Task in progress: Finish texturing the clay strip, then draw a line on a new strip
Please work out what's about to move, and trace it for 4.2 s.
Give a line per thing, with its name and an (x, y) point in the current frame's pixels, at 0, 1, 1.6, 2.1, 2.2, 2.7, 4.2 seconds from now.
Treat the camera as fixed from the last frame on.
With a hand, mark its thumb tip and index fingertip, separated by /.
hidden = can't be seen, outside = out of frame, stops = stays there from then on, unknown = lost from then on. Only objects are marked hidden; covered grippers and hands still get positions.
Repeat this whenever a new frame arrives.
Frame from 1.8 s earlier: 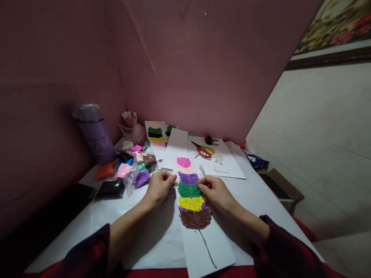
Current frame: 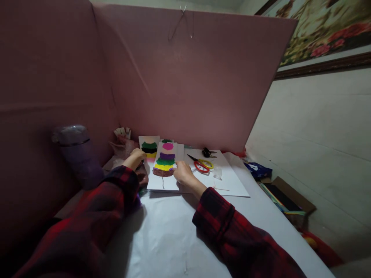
blank white paper strip: hidden (169, 149) outside outside outside (180, 235) (180, 235)
right hand: (173, 169)/(172, 167) (168, 150)/(162, 156) (198, 215)/(200, 200) (203, 211)/(203, 203) (203, 204)/(206, 202) (186, 218)/(183, 218) (187, 218)/(182, 216)

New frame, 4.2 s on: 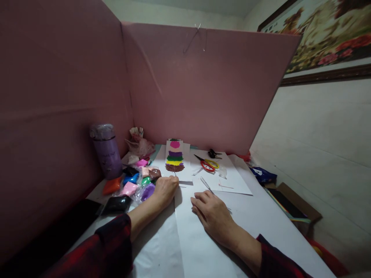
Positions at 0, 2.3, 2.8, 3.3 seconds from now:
left hand: (172, 181)/(174, 184) (174, 142)/(173, 145) (173, 143)/(172, 146) unknown

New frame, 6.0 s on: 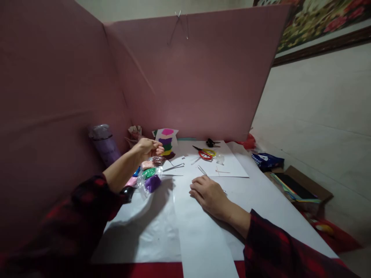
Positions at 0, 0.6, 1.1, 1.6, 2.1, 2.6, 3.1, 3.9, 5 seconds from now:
right hand: (191, 191)/(192, 194) (194, 185)/(191, 189) (193, 186)/(192, 194) (189, 190)/(190, 199) (190, 190)/(191, 204) (191, 189)/(190, 206) (190, 191)/(191, 208) (191, 190)/(193, 210) (193, 191)/(194, 213)

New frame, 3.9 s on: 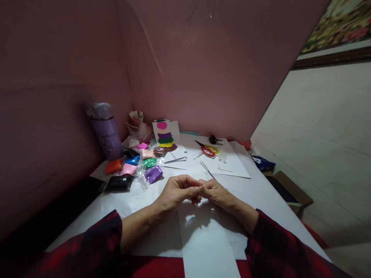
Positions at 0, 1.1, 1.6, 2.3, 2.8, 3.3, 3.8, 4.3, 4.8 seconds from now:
left hand: (203, 188)/(200, 189) (204, 189)/(203, 191) (202, 185)/(203, 188) (202, 184)/(201, 186) (195, 186)/(198, 187) (194, 185)/(195, 189) (174, 163)/(173, 176) (170, 177)/(171, 180) (178, 193)/(182, 198)
right hand: (200, 186)/(197, 205) (201, 186)/(198, 208) (200, 186)/(199, 207) (199, 182)/(197, 205) (197, 182)/(194, 204) (195, 183)/(194, 205) (200, 175)/(195, 186) (205, 170)/(202, 171) (196, 185)/(191, 186)

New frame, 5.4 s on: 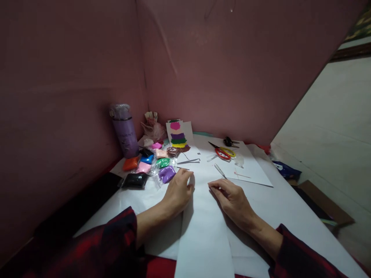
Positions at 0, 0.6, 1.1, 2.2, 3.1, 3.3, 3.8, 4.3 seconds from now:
left hand: (189, 185)/(195, 178) (192, 186)/(194, 190) (193, 189)/(194, 193) (193, 186)/(196, 188) (153, 157)/(156, 157) (152, 156)/(154, 156) (146, 142)/(148, 141) (189, 164)/(191, 164)
right hand: (212, 188)/(208, 189) (206, 195)/(200, 192) (206, 196)/(200, 193) (206, 196)/(200, 192) (207, 195)/(200, 192) (206, 196)/(200, 192) (207, 195)/(200, 192) (215, 184)/(222, 165)

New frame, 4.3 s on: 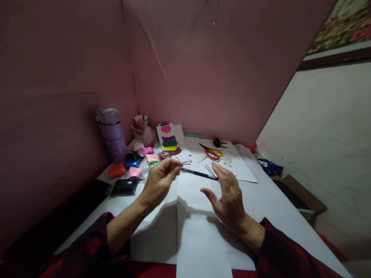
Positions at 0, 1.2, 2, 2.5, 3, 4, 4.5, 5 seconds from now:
black pen: (198, 174) (215, 175) (218, 188) (219, 173) (210, 172) (210, 175) stops
right hand: (205, 185)/(210, 166) (217, 180)/(212, 171) (213, 187)/(207, 181) (209, 170)/(213, 171) (202, 170)/(206, 172) (202, 174)/(205, 176) stops

